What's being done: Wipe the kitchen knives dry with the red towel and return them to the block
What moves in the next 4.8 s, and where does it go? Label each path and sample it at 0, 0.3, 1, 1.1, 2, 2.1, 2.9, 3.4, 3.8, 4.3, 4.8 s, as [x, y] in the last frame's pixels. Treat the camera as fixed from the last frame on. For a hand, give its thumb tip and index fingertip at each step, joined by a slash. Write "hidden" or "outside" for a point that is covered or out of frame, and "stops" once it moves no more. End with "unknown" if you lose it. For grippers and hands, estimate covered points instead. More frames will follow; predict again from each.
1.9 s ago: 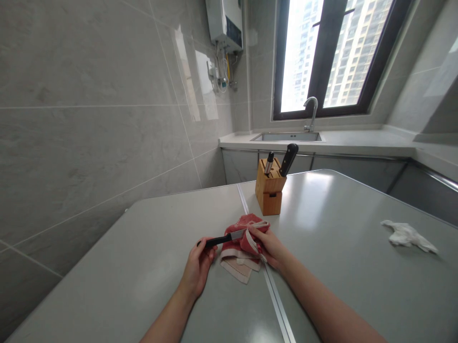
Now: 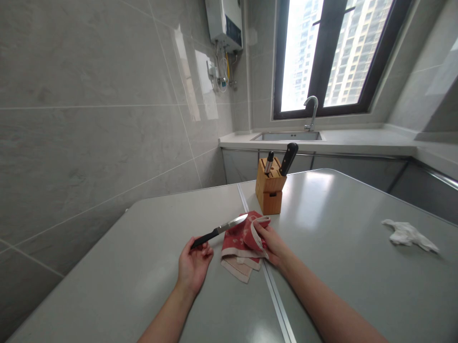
small black-handled kitchen knife: [218, 231] [227, 234] [237, 241] [235, 242] [236, 239] [236, 239] [235, 240] [235, 240] stops
red towel with beige border: [243, 244] [243, 245] [243, 246] [244, 247] [245, 246] [245, 246] [250, 244] stops
left hand: [197, 238]/[201, 241] [206, 238]/[211, 240] [229, 253]/[230, 248] [229, 253]/[231, 249] [224, 248]/[225, 251] [224, 248]/[224, 251] [224, 248]/[224, 251] [224, 247]/[225, 249] stops
right hand: [253, 221]/[250, 223] [252, 223]/[250, 225] [244, 233]/[241, 230] [241, 238]/[239, 234] [249, 227]/[245, 228] [250, 226]/[246, 227] [259, 218]/[257, 220] [262, 217]/[259, 220] [262, 217]/[259, 220] [266, 215]/[264, 219] [263, 215]/[257, 218]

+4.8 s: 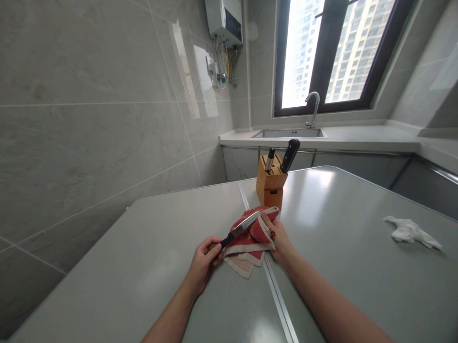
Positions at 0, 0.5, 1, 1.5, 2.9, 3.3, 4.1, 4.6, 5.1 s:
right hand: [263, 213]/[258, 216] [262, 214]/[259, 218] [258, 216]/[256, 218] [256, 218]/[254, 220] [262, 216]/[259, 217] [265, 213]/[264, 216] [263, 214]/[259, 216] [254, 220]/[252, 220] [256, 217]/[255, 220]

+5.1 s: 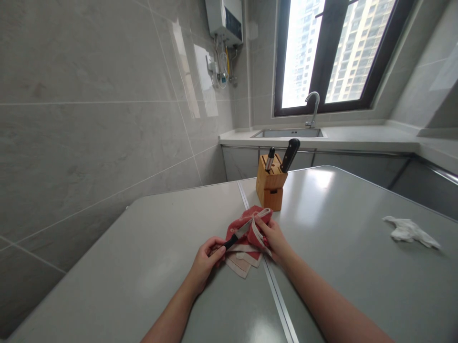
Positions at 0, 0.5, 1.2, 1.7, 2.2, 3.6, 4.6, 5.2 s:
left hand: [227, 247]/[227, 246] [227, 246]/[226, 248] [226, 246]/[226, 249] [221, 243]/[222, 245] [224, 245]/[225, 247] [233, 252]/[234, 248] [229, 249]/[229, 251] [220, 240]/[222, 249]
right hand: [256, 216]/[255, 219] [259, 216]/[257, 218] [265, 213]/[263, 216] [264, 213]/[261, 216] [260, 214]/[257, 217] [250, 224]/[247, 224] unknown

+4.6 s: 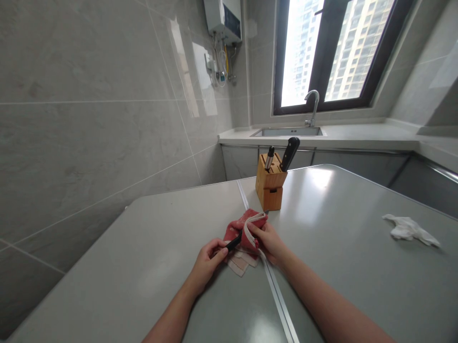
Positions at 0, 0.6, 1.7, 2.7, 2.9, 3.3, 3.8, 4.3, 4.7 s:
small black-handled kitchen knife: [238, 239] [238, 233] [238, 235] [239, 238] [239, 237] [239, 237] [225, 222] [229, 225] [239, 237]
red towel with beige border: hidden [252, 237] [243, 242] stops
left hand: [229, 248]/[229, 251] [220, 240]/[222, 249] [224, 242]/[230, 243] [232, 250]/[236, 253] [231, 249]/[236, 252] [230, 248]/[235, 253] [221, 240]/[226, 246] [224, 242]/[229, 245] [235, 254]/[240, 252]

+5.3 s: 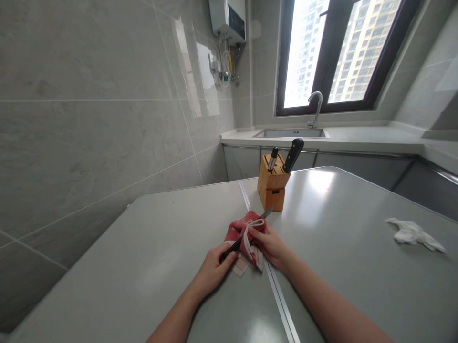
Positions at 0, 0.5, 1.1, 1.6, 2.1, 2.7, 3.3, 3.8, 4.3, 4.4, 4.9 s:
small black-handled kitchen knife: [244, 237] [244, 237] [243, 233] [235, 222] [238, 224] [245, 232] stops
left hand: [237, 253]/[240, 257] [233, 249]/[236, 256] [230, 245]/[233, 253] [223, 240]/[228, 248] [225, 241]/[229, 250] [230, 246]/[234, 251] [234, 250]/[236, 252] [233, 249]/[236, 252] [229, 245]/[233, 252] stops
right hand: [249, 229]/[243, 224] [249, 229]/[247, 228] [248, 229]/[248, 229] [247, 230]/[246, 229] [246, 232]/[245, 229] [246, 239]/[246, 228] [248, 232]/[248, 229] stops

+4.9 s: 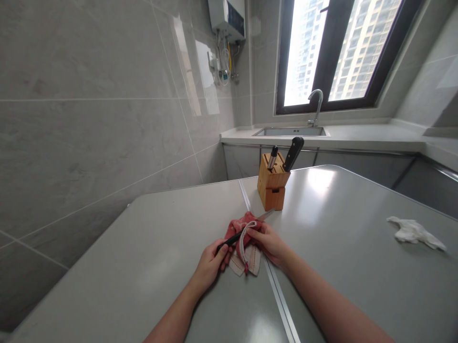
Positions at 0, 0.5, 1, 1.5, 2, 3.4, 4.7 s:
small black-handled kitchen knife: [243, 232] [243, 230] [240, 223] [233, 219] [244, 235] [250, 223] [248, 223]
left hand: [228, 244]/[232, 251] [227, 243]/[232, 251] [225, 241]/[230, 248] [221, 238]/[227, 246] [234, 249]/[239, 251] [238, 256]/[233, 266] [235, 251]/[238, 260]
right hand: [249, 230]/[247, 228] [250, 229]/[247, 226] [248, 230]/[244, 225] [244, 236]/[242, 225] [244, 236]/[243, 232] [243, 235]/[243, 235] [236, 250]/[238, 246]

